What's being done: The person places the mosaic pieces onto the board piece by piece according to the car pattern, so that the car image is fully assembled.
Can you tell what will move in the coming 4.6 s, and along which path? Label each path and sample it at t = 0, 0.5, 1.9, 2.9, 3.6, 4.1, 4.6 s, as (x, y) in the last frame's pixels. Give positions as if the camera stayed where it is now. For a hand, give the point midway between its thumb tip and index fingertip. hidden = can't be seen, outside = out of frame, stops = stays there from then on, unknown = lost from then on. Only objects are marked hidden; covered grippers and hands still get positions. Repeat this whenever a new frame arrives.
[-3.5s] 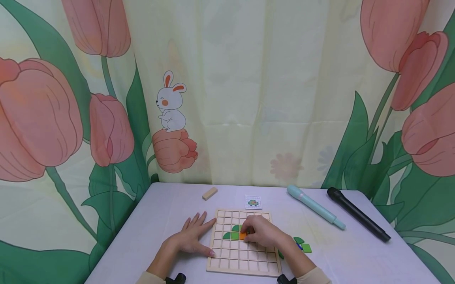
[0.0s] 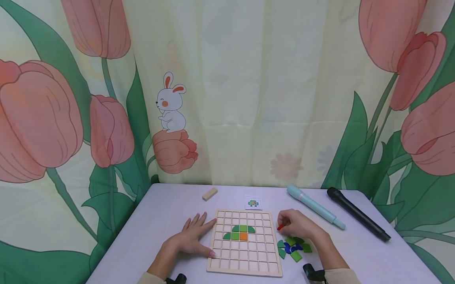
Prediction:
red quarter-circle tile: (280, 227) (274, 221) (255, 233) (253, 237) stops
right hand: (282, 231) (274, 225) (254, 231) (251, 238) (251, 240) (253, 238) (268, 226)

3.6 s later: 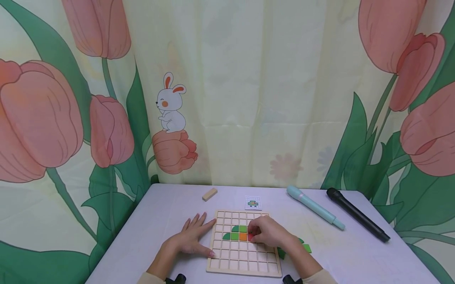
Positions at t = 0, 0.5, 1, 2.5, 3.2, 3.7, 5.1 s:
dark green quarter-circle tile: (281, 245) (281, 245) (281, 245) (280, 238) (279, 234) (277, 226) (260, 234)
right hand: (250, 241) (252, 238) (268, 226) (281, 240) (281, 237) (276, 230) (260, 235)

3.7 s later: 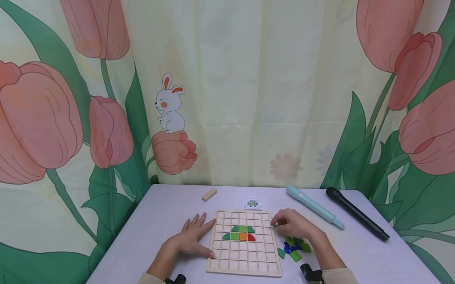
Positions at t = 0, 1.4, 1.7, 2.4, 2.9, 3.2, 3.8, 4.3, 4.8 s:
dark green quarter-circle tile: (277, 226) (259, 234) (259, 235) stops
right hand: (276, 229) (260, 234) (259, 236) (259, 238) (260, 239) (260, 240) (274, 241) (283, 252) (283, 249)

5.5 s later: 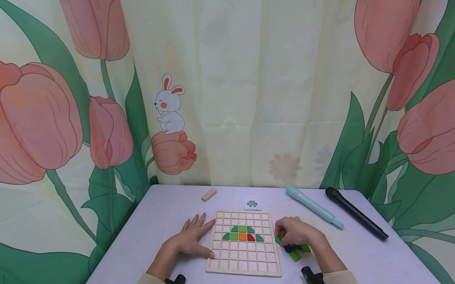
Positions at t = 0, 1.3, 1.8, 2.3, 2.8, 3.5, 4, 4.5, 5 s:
dark green quarter-circle tile: (279, 241) (269, 222) (252, 220) (236, 228) (227, 239) (226, 244) stops
right hand: (282, 243) (269, 225) (252, 223) (237, 231) (228, 244) (226, 248) (227, 249) (227, 247) (248, 230)

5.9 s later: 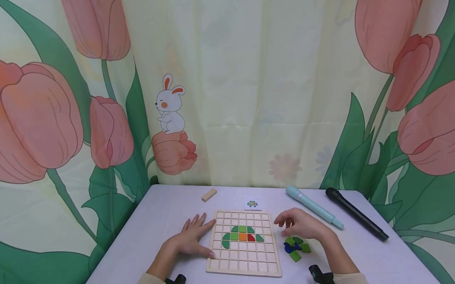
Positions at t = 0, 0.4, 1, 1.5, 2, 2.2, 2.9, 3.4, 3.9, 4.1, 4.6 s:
light green square tile: (290, 241) (290, 241) (289, 241) (288, 238) (285, 235) (283, 231) (267, 218) (252, 215) (240, 227) (237, 232) (235, 242)
right hand: (280, 230) (290, 237) (293, 242) (291, 240) (286, 236) (284, 231) (268, 216) (254, 216) (243, 230) (239, 235) (237, 245)

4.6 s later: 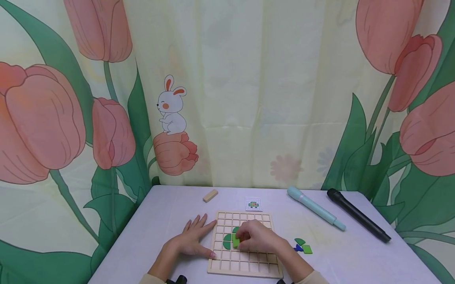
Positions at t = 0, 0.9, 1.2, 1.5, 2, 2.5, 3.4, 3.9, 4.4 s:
right hand: (238, 246) (236, 249) (236, 250) (239, 242) (265, 227) (293, 232) (308, 251) (309, 250) (307, 244)

